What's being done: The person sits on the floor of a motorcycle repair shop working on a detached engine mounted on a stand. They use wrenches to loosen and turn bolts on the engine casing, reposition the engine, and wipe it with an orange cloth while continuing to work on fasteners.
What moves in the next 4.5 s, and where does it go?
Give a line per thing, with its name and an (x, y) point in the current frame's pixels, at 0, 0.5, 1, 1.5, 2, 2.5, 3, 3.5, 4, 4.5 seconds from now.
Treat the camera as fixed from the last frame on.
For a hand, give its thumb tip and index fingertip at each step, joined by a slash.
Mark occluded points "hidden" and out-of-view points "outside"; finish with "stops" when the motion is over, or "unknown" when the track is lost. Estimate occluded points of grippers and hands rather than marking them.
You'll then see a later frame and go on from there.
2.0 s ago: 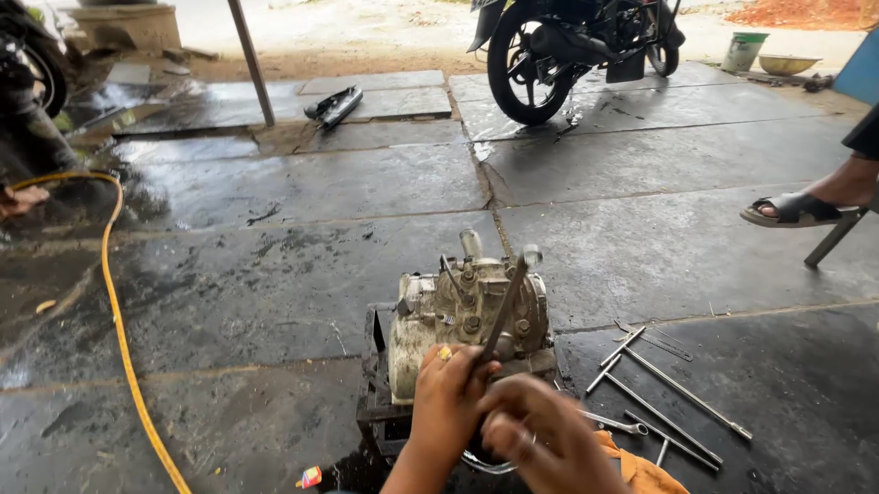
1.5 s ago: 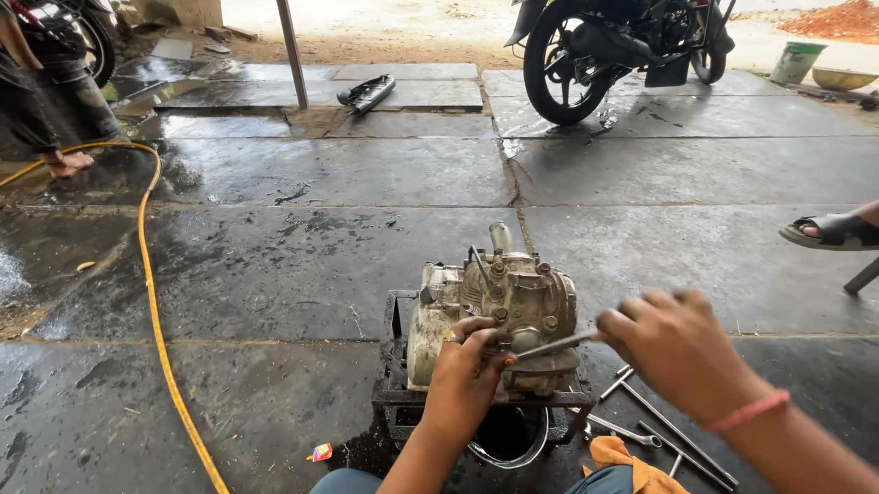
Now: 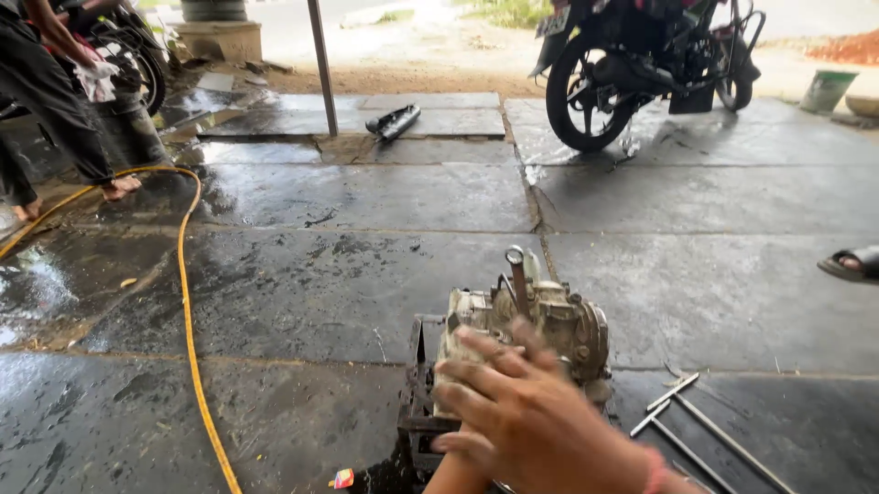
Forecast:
long offset ring spanner: (521, 299) (561, 374) (429, 347) (445, 346) (452, 332) (600, 371) (429, 430) (421, 344) (438, 364) (420, 356)
left hand: (479, 351)/(488, 337) (520, 374)/(510, 356) (518, 368)/(505, 362) (519, 378)/(517, 373) (539, 368)/(543, 350) (517, 371)/(499, 360) (510, 387)/(509, 374) (501, 389)/(493, 381) (391, 371)/(387, 369) (379, 355)/(388, 344)
right hand: (493, 371)/(463, 353) (598, 384)/(598, 374) unknown

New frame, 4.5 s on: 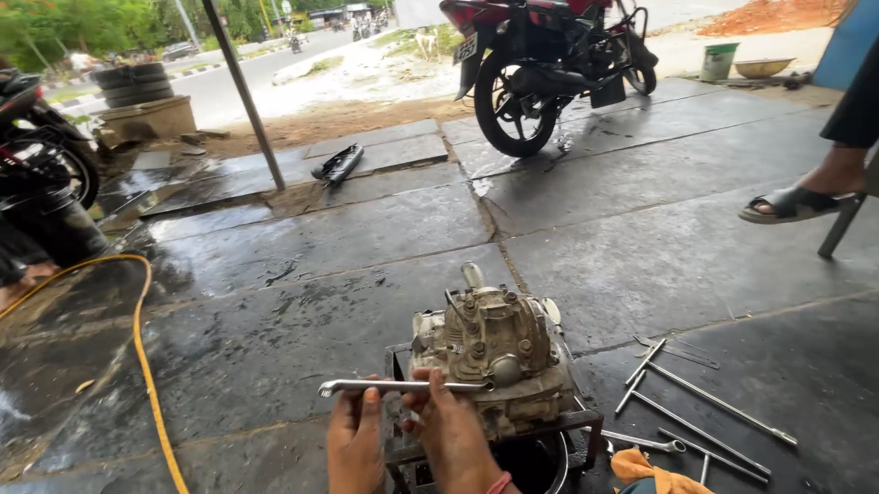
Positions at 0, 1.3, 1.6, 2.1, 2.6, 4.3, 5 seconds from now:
long offset ring spanner: (407, 387) (565, 332) (540, 426) (533, 427) (439, 452) (459, 344) (449, 344)
orange cloth: (657, 475) (657, 475) (657, 475) (657, 475) (657, 475) outside outside
left hand: (368, 394)/(376, 381) (518, 407)/(503, 392) (506, 401)/(497, 393) (495, 405)/(494, 396) (494, 399)/(492, 391) (465, 356)/(459, 349) (459, 353)/(452, 345)
right hand: (441, 374)/(406, 377) (533, 382)/(524, 368) (557, 436)/(548, 431) (531, 445)/(527, 443) (514, 487)/(502, 467) outside outside

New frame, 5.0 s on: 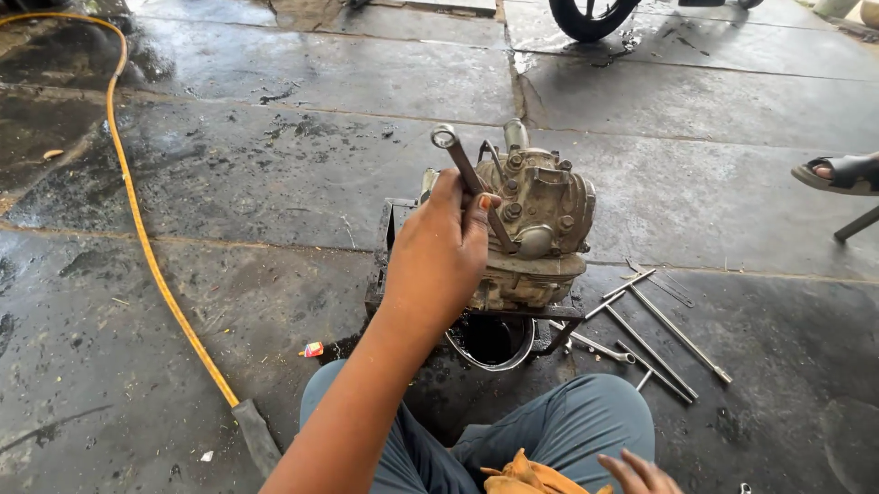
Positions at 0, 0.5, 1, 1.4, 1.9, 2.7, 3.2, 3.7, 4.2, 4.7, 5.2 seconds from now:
long offset ring spanner: (475, 189) (484, 184) (536, 171) (570, 201) (590, 296) (402, 208) (436, 212) (477, 218) (525, 225) (600, 219) (490, 309)
orange cloth: (538, 479) (452, 455) (498, 463) stops
left hand: (485, 201)/(478, 192) (491, 202)/(480, 185) (518, 209)/(513, 184) (519, 244)/(516, 219) (491, 253)/(498, 238) (474, 235)/(471, 240) (532, 238)/(524, 237) (541, 256)/(549, 227) (530, 196)/(537, 187) (505, 234)/(520, 218) (494, 263)/(490, 252)
right hand: outside/(592, 488) (498, 476)/(485, 449) (581, 263)/(599, 213) (594, 178)/(597, 175) (641, 318)/(641, 325) (379, 235)/(358, 223) (517, 270)/(529, 257) (527, 252)/(544, 265) (537, 251)/(542, 226) (653, 203)/(660, 195) (485, 341)/(469, 351)

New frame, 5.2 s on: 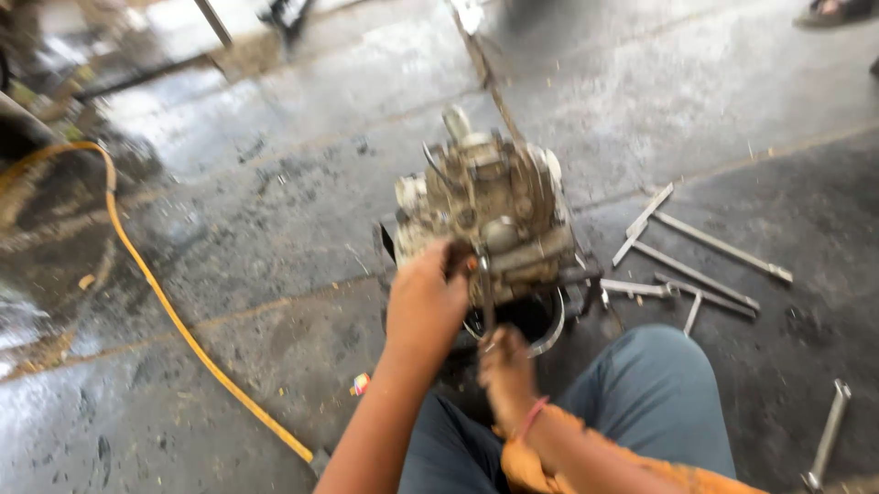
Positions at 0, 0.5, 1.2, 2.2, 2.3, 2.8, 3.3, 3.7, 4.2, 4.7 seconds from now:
long offset ring spanner: (486, 302) (474, 282) (405, 274) (414, 268) (438, 306) (535, 459) (544, 445) (614, 247) (641, 192) (644, 199)
motorcycle engine: (483, 220) (483, 220) (464, 216) (474, 223) (468, 225) (468, 206) stops
left hand: (465, 262)/(459, 251) (471, 294)/(471, 292) (398, 290)/(373, 289) (406, 246)/(378, 277) (386, 262)/(365, 295) (449, 401)/(449, 431) (504, 378)/(529, 389) (510, 273)/(472, 236) (517, 228)/(485, 189) (520, 226)/(488, 190)
right hand: (497, 330)/(486, 344) (506, 321)/(493, 319) (460, 167)/(449, 144) (458, 174)/(446, 156) (460, 169)/(448, 146) (568, 411)/(537, 401) (595, 471)/(573, 448) (579, 254)/(565, 235) (577, 226)/(574, 217) (559, 211)/(576, 214)

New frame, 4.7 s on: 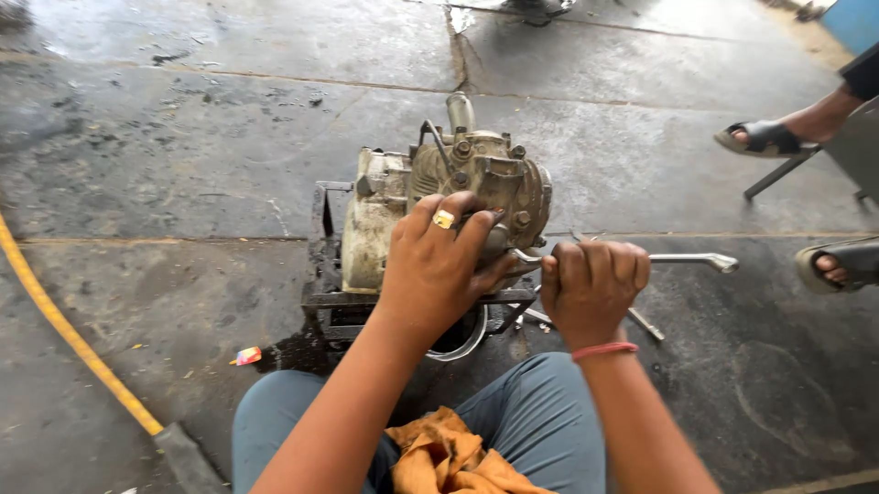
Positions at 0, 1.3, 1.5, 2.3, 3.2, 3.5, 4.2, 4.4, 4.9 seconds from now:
long offset ring spanner: (625, 258) (616, 266) (618, 264) (530, 294) (495, 283) (475, 288) (438, 298) (434, 309) (429, 313)
motorcycle engine: (450, 213) (453, 226) (455, 224) (448, 222) (448, 222) (448, 222) (448, 222) (448, 222) (490, 229)
left hand: (510, 253)/(493, 210) (516, 260)/(497, 218) (498, 278)/(494, 227) (464, 285)/(446, 251) (464, 263)/(460, 250) (459, 263)/(455, 255) (436, 264)/(427, 253) (418, 272)/(413, 254) (444, 263)/(516, 169)
right hand: (546, 247)/(557, 254) (623, 270)/(629, 261) (595, 275)/(613, 253) (533, 307)/(534, 302) (500, 292)/(501, 283) (473, 300)/(469, 295) (413, 326)/(409, 317) (414, 329)/(413, 342) (433, 322)/(443, 367)

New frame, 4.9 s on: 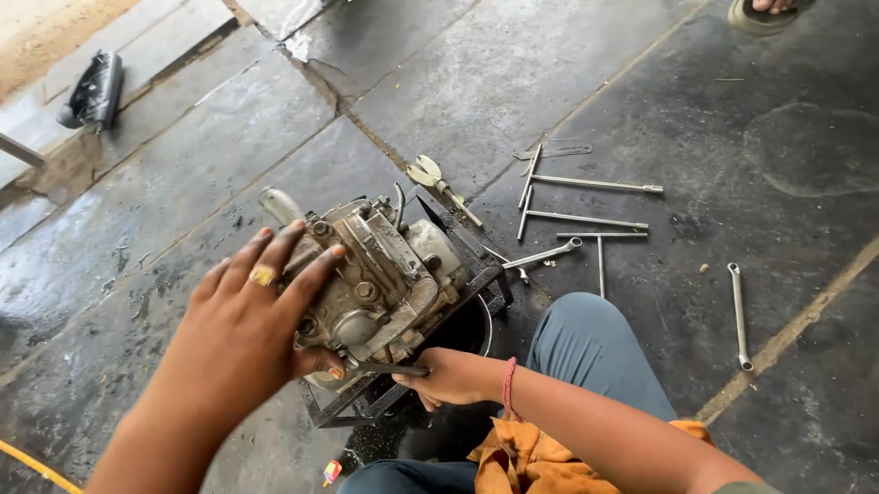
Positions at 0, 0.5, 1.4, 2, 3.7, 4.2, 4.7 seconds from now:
long offset ring spanner: (389, 369) (385, 374) (388, 378) (388, 382) (403, 322) (387, 330) (409, 338)
motorcycle engine: (364, 285) (364, 279) (369, 260) (366, 285) (351, 278) stops
left hand: (332, 359)/(322, 239) (332, 356)/(328, 245) (347, 333)/(341, 230) (328, 344)/(342, 258) (358, 345)/(344, 324) (365, 325)/(351, 317) (354, 335)/(340, 336)
right hand: (396, 377)/(434, 404) (398, 377)/(436, 399) (387, 380)/(412, 400) (379, 393)/(424, 413) (422, 334)/(414, 315) unknown

